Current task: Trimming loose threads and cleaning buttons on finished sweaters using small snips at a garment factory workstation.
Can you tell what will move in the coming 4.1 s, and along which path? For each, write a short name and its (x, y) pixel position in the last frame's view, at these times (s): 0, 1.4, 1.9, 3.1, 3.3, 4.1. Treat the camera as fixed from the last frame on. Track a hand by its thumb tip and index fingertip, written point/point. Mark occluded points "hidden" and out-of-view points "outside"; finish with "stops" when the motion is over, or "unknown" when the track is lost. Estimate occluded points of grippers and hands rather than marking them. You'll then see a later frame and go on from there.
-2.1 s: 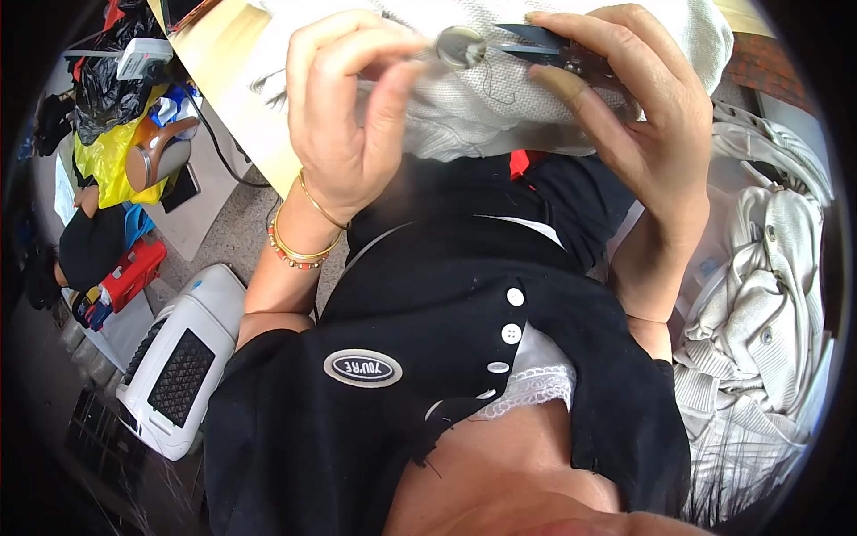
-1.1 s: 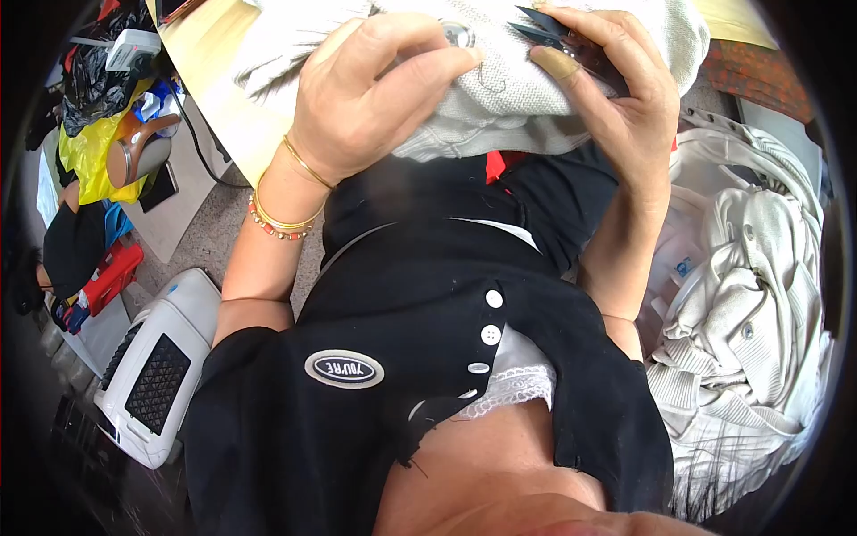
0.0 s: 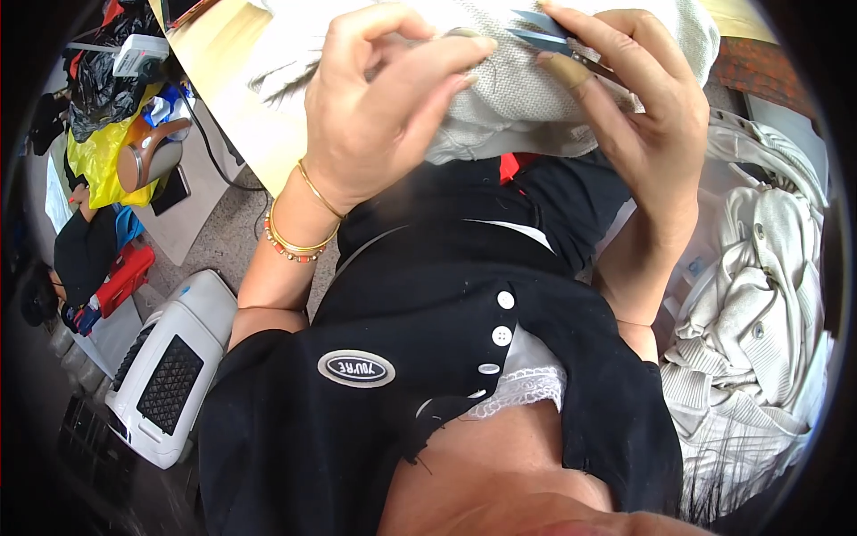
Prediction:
small black thread snips: (569, 43) (522, 56) (566, 41) (544, 37) (536, 34) (521, 34)
off-white buttoned knit sweater: (493, 78) (485, 79) (491, 79) (477, 64) (473, 65) hidden
left hand: (441, 72)/(461, 39) (432, 52)/(424, 34) (427, 57)/(418, 16) (426, 38)/(428, 22) (430, 38)/(432, 22) unknown
right hand: (556, 78)/(548, 10) (524, 90)/(505, 20) (551, 78)/(542, 18) (541, 63)/(518, 15) (540, 64)/(513, 15) (530, 61)/(500, 16)

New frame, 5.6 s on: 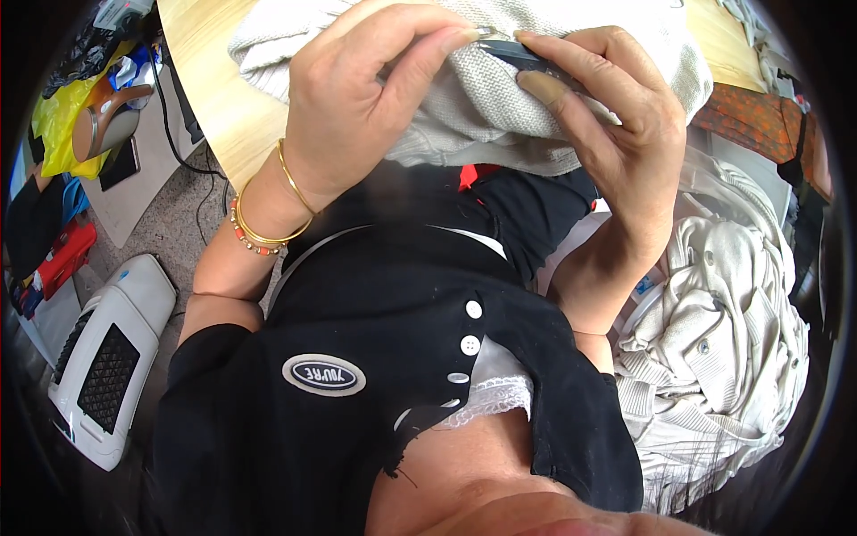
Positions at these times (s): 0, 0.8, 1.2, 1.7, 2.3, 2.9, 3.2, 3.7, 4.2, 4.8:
small black thread snips: (538, 60) (548, 58) (538, 56) (667, 88) (644, 81) (640, 88) (651, 86) (659, 71) (661, 56) (664, 55)
off-white buttoned knit sweater: (478, 78) (490, 76) (482, 73) (542, 69) (530, 31) (546, 40) (581, 54) (581, 45) (573, 39) (560, 38)
left hand: (448, 40)/(452, 24) (447, 36)/(451, 21) (443, 37)/(446, 22) outside unknown
right hand: (535, 84)/(524, 39) (541, 82)/(532, 36) (532, 79)/(521, 33) (620, 79)/(662, 37) (617, 66)/(639, 54) (615, 74)/(632, 60) (625, 78)/(654, 59) (633, 79)/(672, 38) (638, 62)/(671, 27) (650, 64)/(676, 41)

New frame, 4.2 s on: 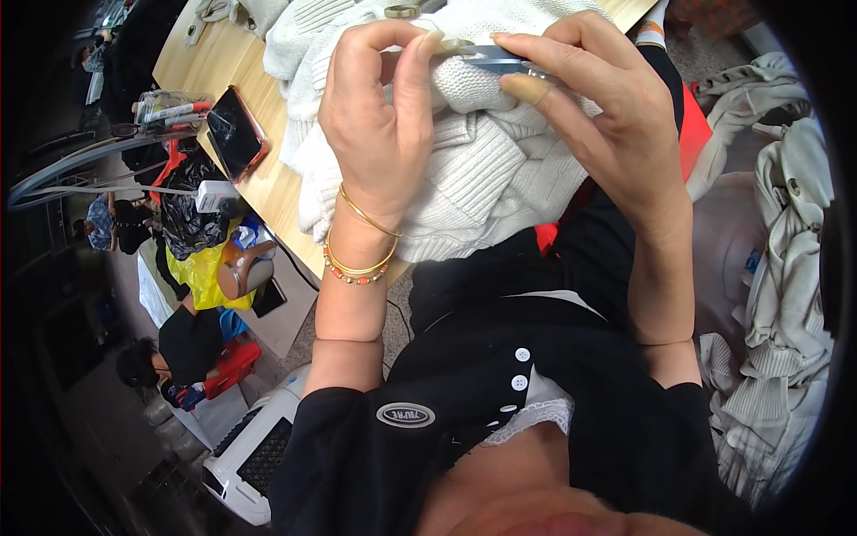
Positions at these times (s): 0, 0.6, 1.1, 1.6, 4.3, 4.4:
small black thread snips: (522, 64) (518, 64) (514, 62) (505, 52) (582, 148) (579, 164)
left hand: (429, 43)/(413, 36) (426, 50)/(411, 39) (418, 49)/(407, 36) (425, 46)/(417, 34) (412, 118)/(391, 109) (433, 124)/(405, 116)
right hand: (520, 86)/(494, 36) (519, 83)/(511, 42) (515, 79)/(493, 37) (506, 68)/(491, 26) (545, 144)/(530, 80) (542, 180)/(523, 114)

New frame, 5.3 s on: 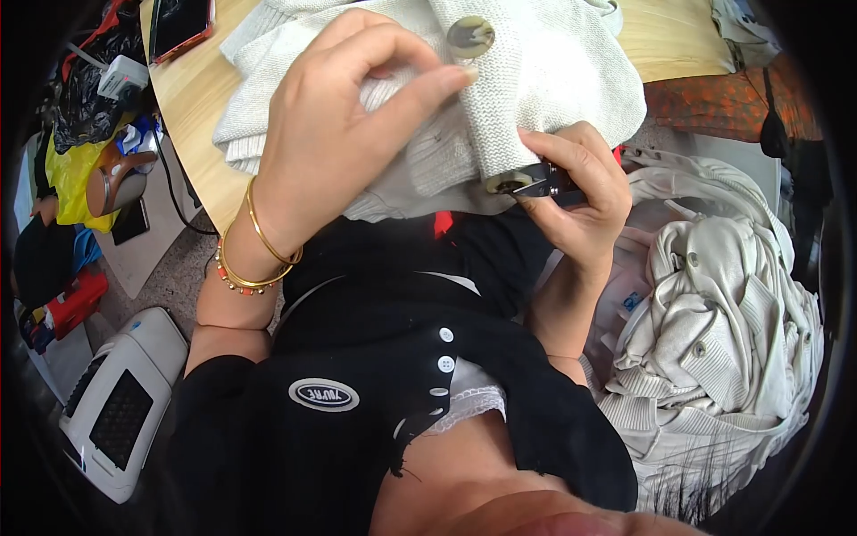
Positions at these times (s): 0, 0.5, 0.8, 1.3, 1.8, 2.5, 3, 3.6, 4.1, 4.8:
small black thread snips: (548, 180) (563, 181) (561, 177) (582, 149) (553, 73) (544, 40) (540, 33) (538, 32) (537, 29) (546, 37)
off-white buttoned knit sweater: (449, 100) (445, 103) (444, 103) (446, 101) (443, 95) (434, 90) (432, 92) (422, 99) (416, 97) (428, 98)
left hand: (433, 81)/(428, 77) (417, 54)/(420, 48) (426, 71)/(436, 67) (447, 62)/(432, 54) outside outside outside outside (421, 37)/outside (447, 42)/outside
right hand: (520, 182)/(516, 132) (529, 197)/(535, 132) (524, 194)/(534, 132) (538, 165)/(564, 101) (533, 97)/(532, 39) (532, 64)/(519, 17) (529, 56)/(511, 7) (534, 54)/(510, 10) (526, 56)/(519, 6) (531, 58)/(517, 12)

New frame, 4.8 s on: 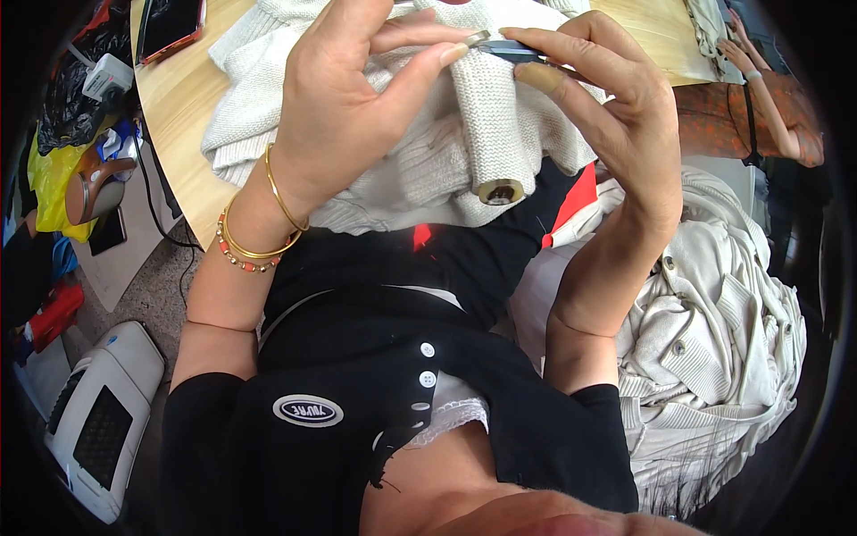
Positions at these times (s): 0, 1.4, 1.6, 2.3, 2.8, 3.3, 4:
small black thread snips: (538, 56) (535, 62) (569, 65) (576, 189) (546, 173) (544, 194) (562, 172)
off-white buttoned knit sweater: (428, 114) (429, 119) (434, 128) (462, 155) (458, 147) (465, 149) (469, 155)
left hand: (448, 60)/outside (433, 54)/outside (427, 47)/outside (455, 146)/(483, 120) (460, 120)/(467, 102) (478, 137)/(490, 124) (473, 140)/(488, 119)
right hand: (523, 76)/(512, 31) (522, 83)/(511, 38) (543, 89)/(555, 41) (546, 203)/(567, 153) (521, 192)/(541, 138) (509, 178)/(525, 147) (539, 190)/(561, 142)

